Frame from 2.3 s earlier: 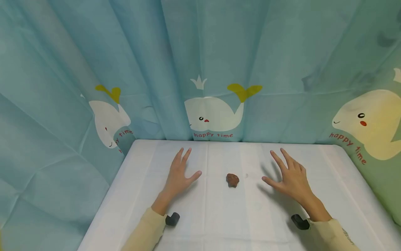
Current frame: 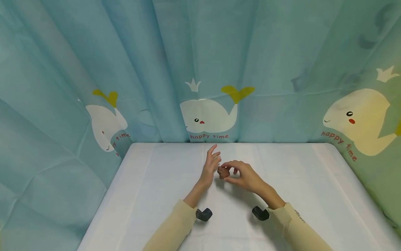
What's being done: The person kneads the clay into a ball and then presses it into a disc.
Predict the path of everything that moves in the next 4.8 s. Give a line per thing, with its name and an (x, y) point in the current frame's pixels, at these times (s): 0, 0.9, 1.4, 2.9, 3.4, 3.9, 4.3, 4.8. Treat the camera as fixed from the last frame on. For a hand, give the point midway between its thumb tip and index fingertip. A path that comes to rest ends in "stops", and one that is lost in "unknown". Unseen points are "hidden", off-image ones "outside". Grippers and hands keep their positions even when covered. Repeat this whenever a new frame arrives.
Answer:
brown clay lump: (223, 172) (226, 174) (233, 175) (237, 173) stops
left hand: (218, 152) (221, 149) (227, 150) (231, 144) (228, 143) (230, 143) (233, 146) (231, 142)
right hand: (223, 174) (226, 164) (236, 150) (243, 144) (241, 144) (242, 145) (243, 142) (245, 145)

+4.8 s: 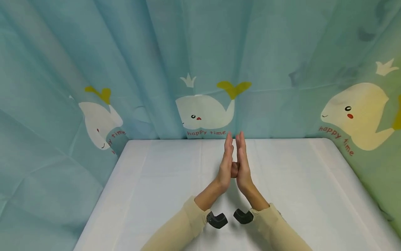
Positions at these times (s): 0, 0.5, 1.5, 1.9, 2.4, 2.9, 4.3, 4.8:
brown clay lump: (234, 169) (232, 169) (234, 170) (233, 169) (237, 170) (227, 173) (229, 175) (231, 175)
left hand: (228, 139) (227, 139) (229, 142) (226, 137) (232, 143) (222, 139) (222, 141) (222, 145)
right hand: (242, 141) (240, 139) (242, 134) (240, 140) (244, 134) (231, 146) (233, 150) (234, 142)

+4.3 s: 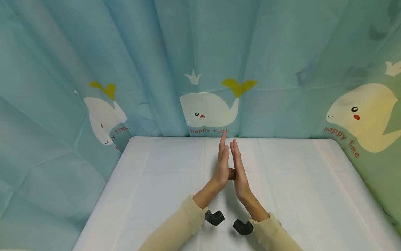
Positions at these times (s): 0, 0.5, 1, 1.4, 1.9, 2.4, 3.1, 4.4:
right hand: (237, 149) (238, 141) (242, 139) (237, 146) (238, 145) (241, 136) (239, 138) (237, 144)

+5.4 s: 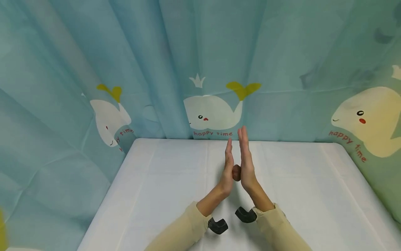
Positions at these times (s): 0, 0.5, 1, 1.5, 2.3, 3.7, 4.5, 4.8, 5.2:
left hand: (230, 146) (227, 139) (223, 134) (230, 140) (222, 137) (226, 142) (229, 143) (234, 148) (226, 139)
right hand: (246, 136) (243, 144) (240, 143) (245, 139) (237, 151) (241, 144) (241, 146) (246, 141) (237, 149)

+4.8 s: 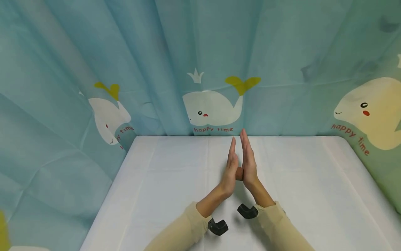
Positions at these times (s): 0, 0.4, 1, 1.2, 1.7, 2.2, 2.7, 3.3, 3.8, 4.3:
brown clay lump: (239, 174) (232, 174) (236, 172) (232, 174) (232, 177) (234, 176) (234, 176) (234, 172) (231, 173) (238, 172)
left hand: (234, 145) (226, 136) (228, 138) (226, 138) (225, 139) (226, 145) (229, 149) (228, 144) (224, 135) (229, 143)
right hand: (246, 137) (237, 146) (243, 142) (240, 145) (237, 150) (242, 144) (243, 140) (241, 136) (238, 148) (248, 136)

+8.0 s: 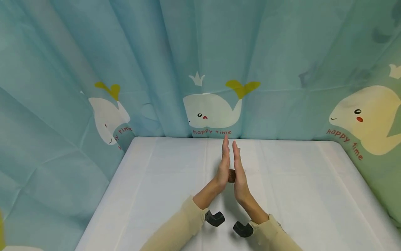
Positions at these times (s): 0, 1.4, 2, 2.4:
brown clay lump: (232, 176) (235, 174) (236, 174) (240, 172)
right hand: (238, 150) (242, 148) (243, 146) (248, 141)

